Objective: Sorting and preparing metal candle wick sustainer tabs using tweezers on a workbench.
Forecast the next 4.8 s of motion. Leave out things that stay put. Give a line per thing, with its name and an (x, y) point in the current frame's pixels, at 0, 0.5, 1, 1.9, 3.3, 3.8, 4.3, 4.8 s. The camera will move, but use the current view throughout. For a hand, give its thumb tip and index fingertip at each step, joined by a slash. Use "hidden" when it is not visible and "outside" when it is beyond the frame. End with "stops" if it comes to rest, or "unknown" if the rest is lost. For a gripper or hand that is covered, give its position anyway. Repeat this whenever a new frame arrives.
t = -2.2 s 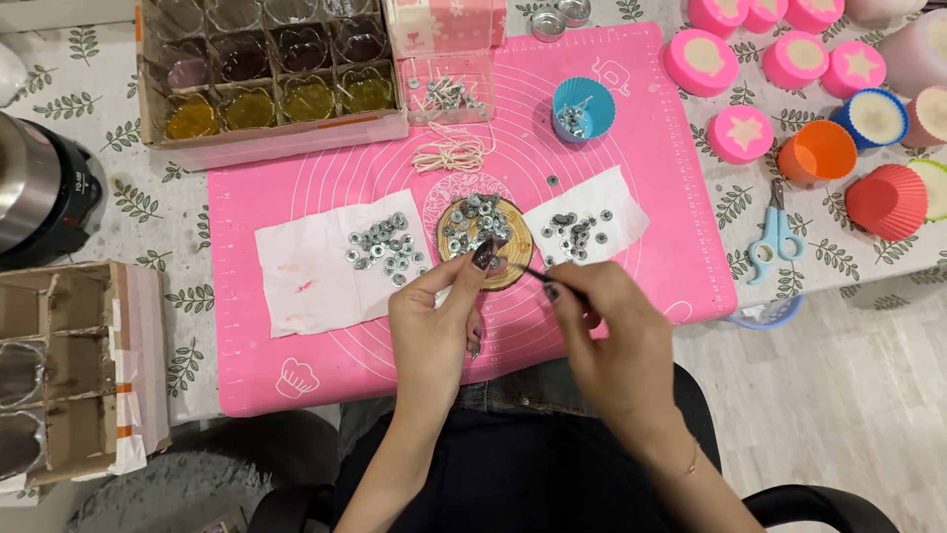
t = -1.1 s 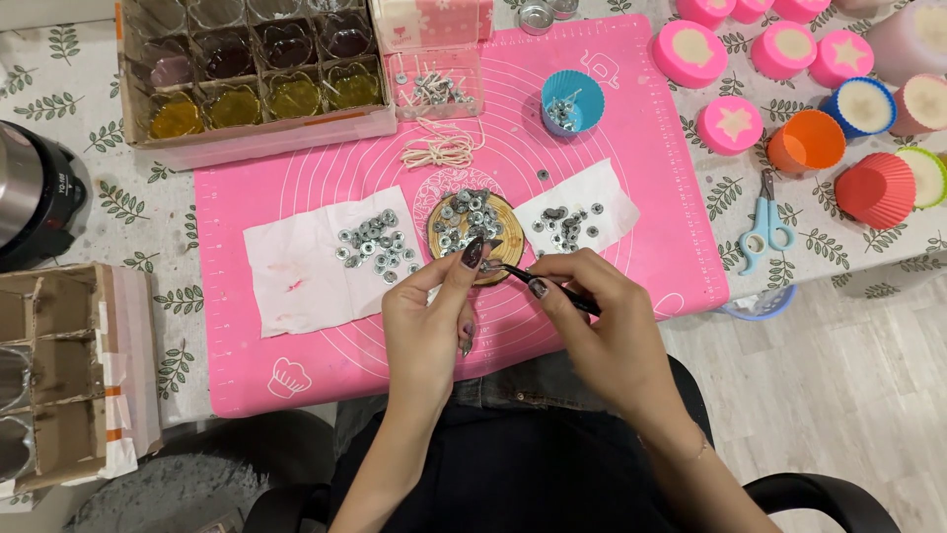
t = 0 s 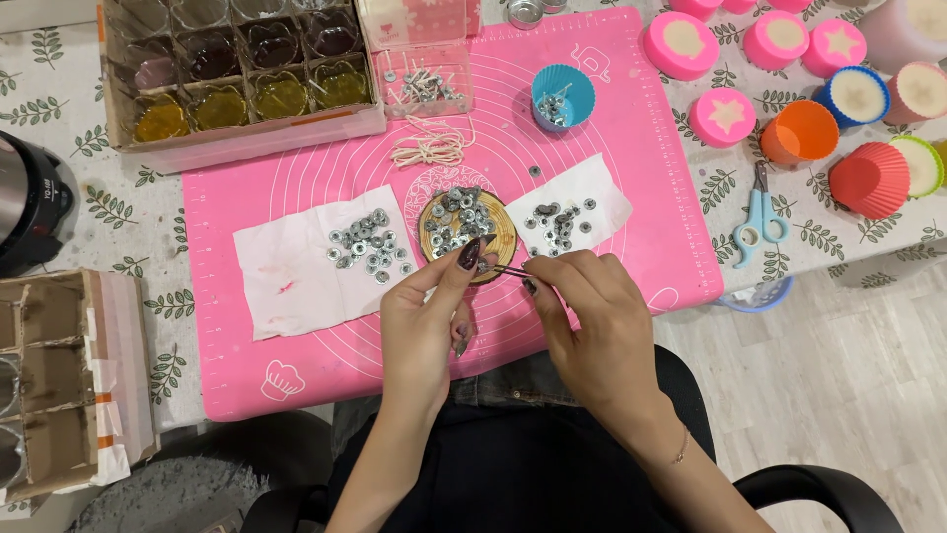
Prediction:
black tweezers: (533, 277) (545, 265) (533, 280) (513, 302) (519, 290) (525, 277) (523, 279) (524, 301)
small crumpled white tissue: (432, 293) (454, 356) (454, 341) (427, 301) (457, 246) (453, 233) (460, 290) (471, 302)
metal wick tab: (482, 262) (489, 250) (472, 248) (479, 251) (487, 268) (471, 261) (501, 244) (506, 278)
left hand: (464, 258)/(486, 255) (469, 268)/(490, 250) (453, 263)/(479, 255) (470, 269)/(469, 247) (438, 271)/(419, 205) (438, 255)/(419, 198) (463, 284)/(479, 233) (505, 298)/(502, 258)
right hand: (538, 286)/(533, 266) (541, 274)/(541, 253) (524, 285)/(529, 267) (515, 292)/(503, 278) (522, 291)/(512, 274) (522, 283)/(522, 264) (528, 273)/(517, 258) (525, 295)/(510, 281)

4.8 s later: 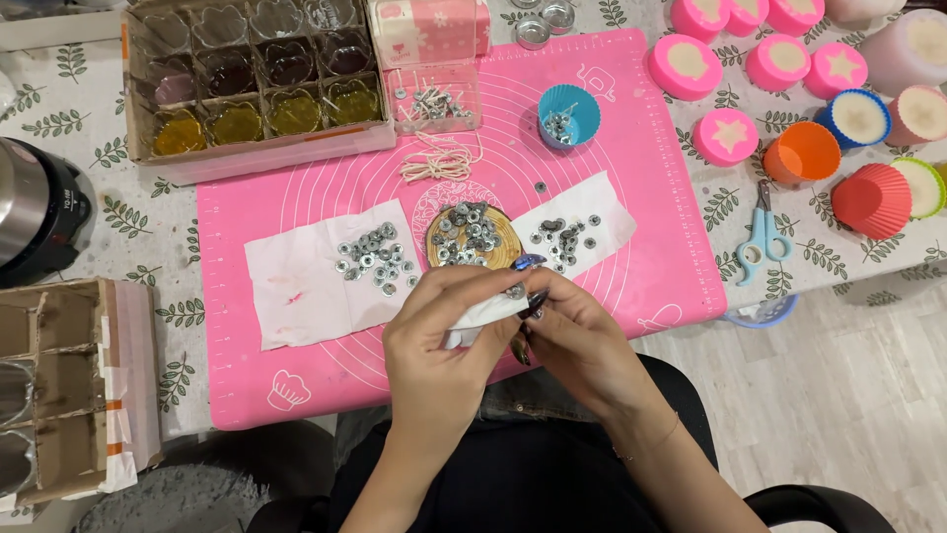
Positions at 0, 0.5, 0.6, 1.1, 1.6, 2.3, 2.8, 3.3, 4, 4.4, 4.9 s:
black tweezers: (531, 314) (547, 313) (551, 316) (586, 290) (586, 294) (580, 290) (597, 265) (544, 277) (519, 274) (518, 272) (507, 269)
small crumpled white tissue: (481, 315) (497, 324) (502, 329) (502, 306) (504, 306) (491, 309) (429, 294) (366, 293) (314, 304) stops
metal wick tab: (515, 292) (528, 299) (533, 304) (542, 276) (542, 275) (531, 273) (565, 252) hidden hidden hidden hidden
left hand: (514, 312)/(512, 272) (526, 320)/(524, 277) (528, 328)/(528, 281) (521, 307)/(522, 262) (523, 306)/(527, 260) (514, 289)/(520, 258) (424, 258)/(434, 248) (361, 260)/(316, 206) (329, 270)/(284, 227) (328, 268)/(278, 230) (332, 262)/(278, 230)
right hand: (532, 309)/(517, 294) (547, 310)/(534, 295) (553, 311)/(541, 296) (588, 297)/(579, 275) (583, 296)/(574, 278) (571, 290)/(565, 276) (598, 267)/(597, 253) (541, 282)/(543, 259) (520, 283)/(514, 262) (519, 279)/(512, 260) (513, 280)/(504, 260)

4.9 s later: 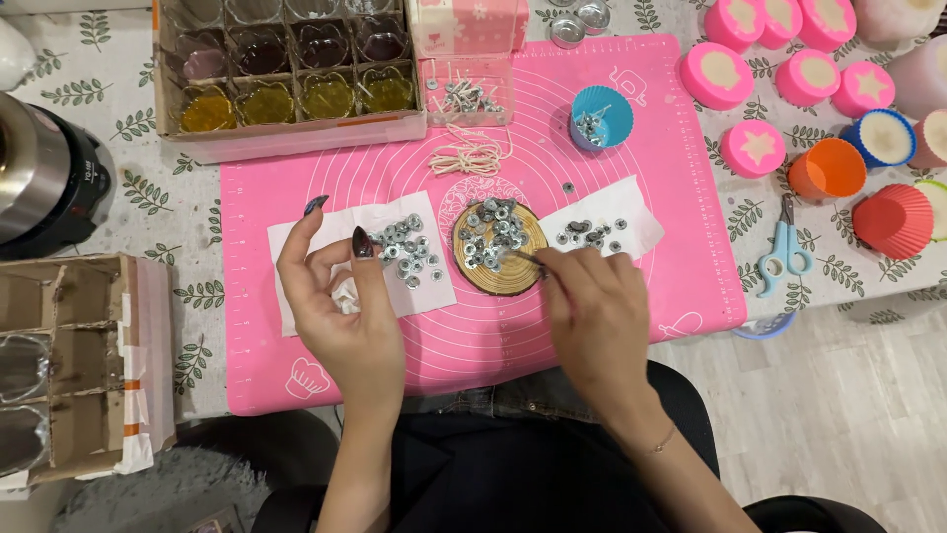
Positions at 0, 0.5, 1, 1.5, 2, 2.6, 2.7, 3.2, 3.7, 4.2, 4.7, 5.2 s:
black tweezers: (540, 264) (468, 287) (536, 263) (536, 260) (481, 267) (532, 273) (527, 272) (522, 266) (524, 277) (522, 271) (517, 268) (524, 280)
small crumpled white tissue: (346, 292) hidden hidden hidden hidden (421, 295) (418, 294) (377, 286) hidden hidden hidden (434, 302)
metal wick tab: (503, 249) (430, 282) hidden hidden hidden hidden hidden hidden hidden hidden hidden hidden
metal wick tab: hidden hidden hidden (496, 248) (441, 265) hidden hidden hidden hidden hidden hidden hidden
metal wick tab: hidden hidden hidden hidden hidden (492, 261) (480, 260) (426, 250) hidden hidden hidden hidden
left hand: (369, 247)/(317, 212) (430, 296)/(415, 219) (425, 285)/(402, 214) (398, 270)/(374, 217) (438, 282)/(408, 209) (464, 267)/(438, 226) (460, 268)/(432, 225) (414, 261)/(390, 229) (391, 263)/(376, 231) (436, 273)/(395, 225) (416, 262)/(387, 224) (473, 269)/(481, 258)
right hand: (546, 276)/(538, 254) (474, 295)/(468, 275) (529, 274)/(525, 253) (543, 268)/(538, 249) (494, 276)/(486, 255) (536, 287)/(529, 260) (532, 287)/(526, 260) (518, 277)/(513, 254) (518, 289)/(520, 264) (523, 280)/(520, 259) (520, 277)/(515, 258) (531, 289)/(526, 267)

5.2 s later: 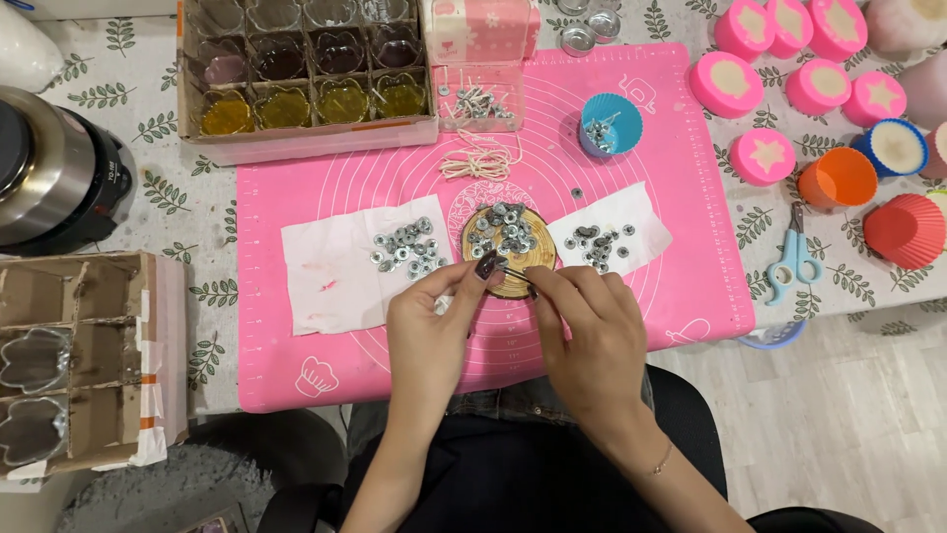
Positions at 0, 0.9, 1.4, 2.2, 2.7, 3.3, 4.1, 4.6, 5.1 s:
black tweezers: (533, 283) (479, 284) (510, 273) (537, 292) (530, 291) (594, 279) (601, 277) (552, 280) (558, 289)
small crumpled white tissue: (442, 303) hidden hidden hidden hidden hidden hidden (426, 298) (462, 372)
metal wick tab: (496, 266) (441, 269) hidden hidden hidden hidden hidden hidden hidden
metal wick tab: hidden hidden (480, 260) (501, 281) (495, 280) (557, 261) hidden hidden hidden
left hand: (482, 271)/(490, 261) (424, 270)/(376, 232) (418, 266)/(377, 231) (445, 271)/(422, 237) (447, 274)/(429, 241) (453, 279)/(436, 243) (460, 279)/(442, 241) (449, 285)/(435, 241) (479, 284)/(508, 267)
right hand: (539, 292)/(535, 271) (485, 292)/(482, 274) (514, 283)/(513, 265) (543, 301)/(536, 280) (538, 300)/(531, 280) (596, 289)/(594, 267) (599, 284)/(602, 260) (555, 290)/(550, 267) (563, 301)/(562, 279)

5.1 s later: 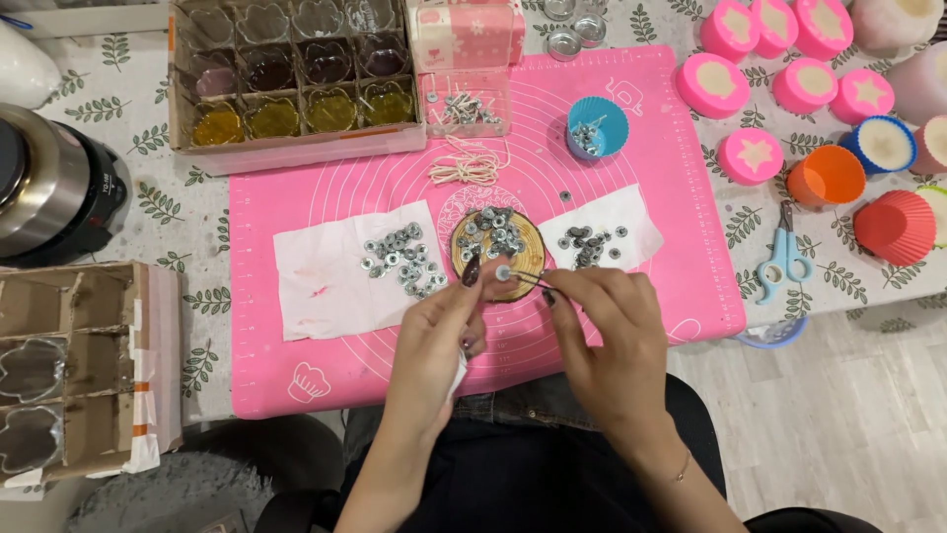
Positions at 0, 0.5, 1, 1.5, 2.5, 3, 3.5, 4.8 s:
black tweezers: (549, 286) (532, 292) (523, 286) (531, 292) (545, 294) (525, 342) (524, 338) (530, 284)
small crumpled white tissue: (457, 370) (451, 359) (455, 362) (459, 355) (489, 286) (476, 302) (475, 297) (421, 278)
metal wick tab: (503, 272) (481, 273) (482, 271) (486, 265) (499, 279) hidden hidden hidden
left hand: (472, 283)/(501, 265) (462, 281)/(488, 265) (463, 277)/(486, 261) (470, 278)/(488, 261) (458, 303)/(492, 268) (488, 298)/(496, 265) (495, 285)/(504, 258) (431, 257)/(429, 220)
right hand: (555, 298)/(553, 275) (545, 308)/(538, 286) (535, 301)/(528, 279) (522, 299)/(520, 276) (545, 302)/(545, 280) (519, 322)/(513, 299) (521, 311)/(512, 296) (534, 289)/(530, 268)

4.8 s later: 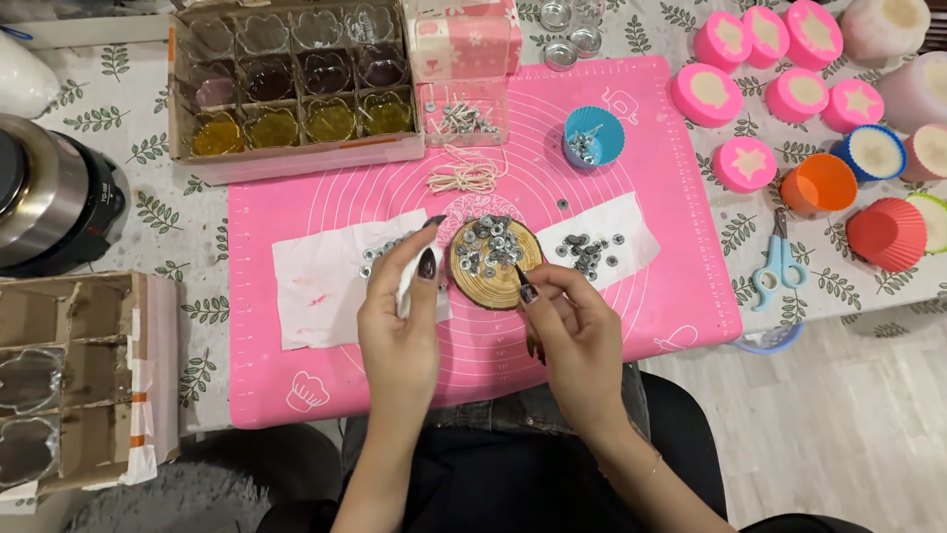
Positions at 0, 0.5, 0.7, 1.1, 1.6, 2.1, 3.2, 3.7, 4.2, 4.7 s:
black tweezers: (530, 293) (524, 292) (521, 295) (521, 295) (537, 302) (561, 290) (527, 274) (550, 291) (528, 290) (495, 263)
small crumpled white tissue: (422, 289) (441, 311) (443, 313) (450, 311) (440, 302) (373, 298) (375, 296) (436, 311) (400, 296) (363, 285)
metal wick tab: (490, 272) (485, 273) (486, 276) (484, 277) (464, 265) (421, 276) hidden hidden hidden hidden
metal wick tab: hidden hidden hidden hidden hidden hidden (493, 259) (474, 265) (437, 271) hidden
left hand: (432, 267)/(430, 231) (466, 282)/(479, 266) (464, 285)/(479, 269) (473, 285)/(489, 270) (453, 274)/(471, 262) (405, 281)/(399, 282) (400, 269)/(396, 249) (457, 283)/(461, 265) (423, 278)/(427, 279) (389, 264)/(370, 249)
right hand: (533, 299)/(529, 278) (524, 300)/(522, 278) (522, 304)/(518, 281) (521, 304)/(518, 283) (533, 308)/(535, 286) (553, 295)/(553, 278) (533, 284)/(528, 266) (553, 294)/(541, 283) (516, 293)/(515, 276) (497, 271)/(496, 257)

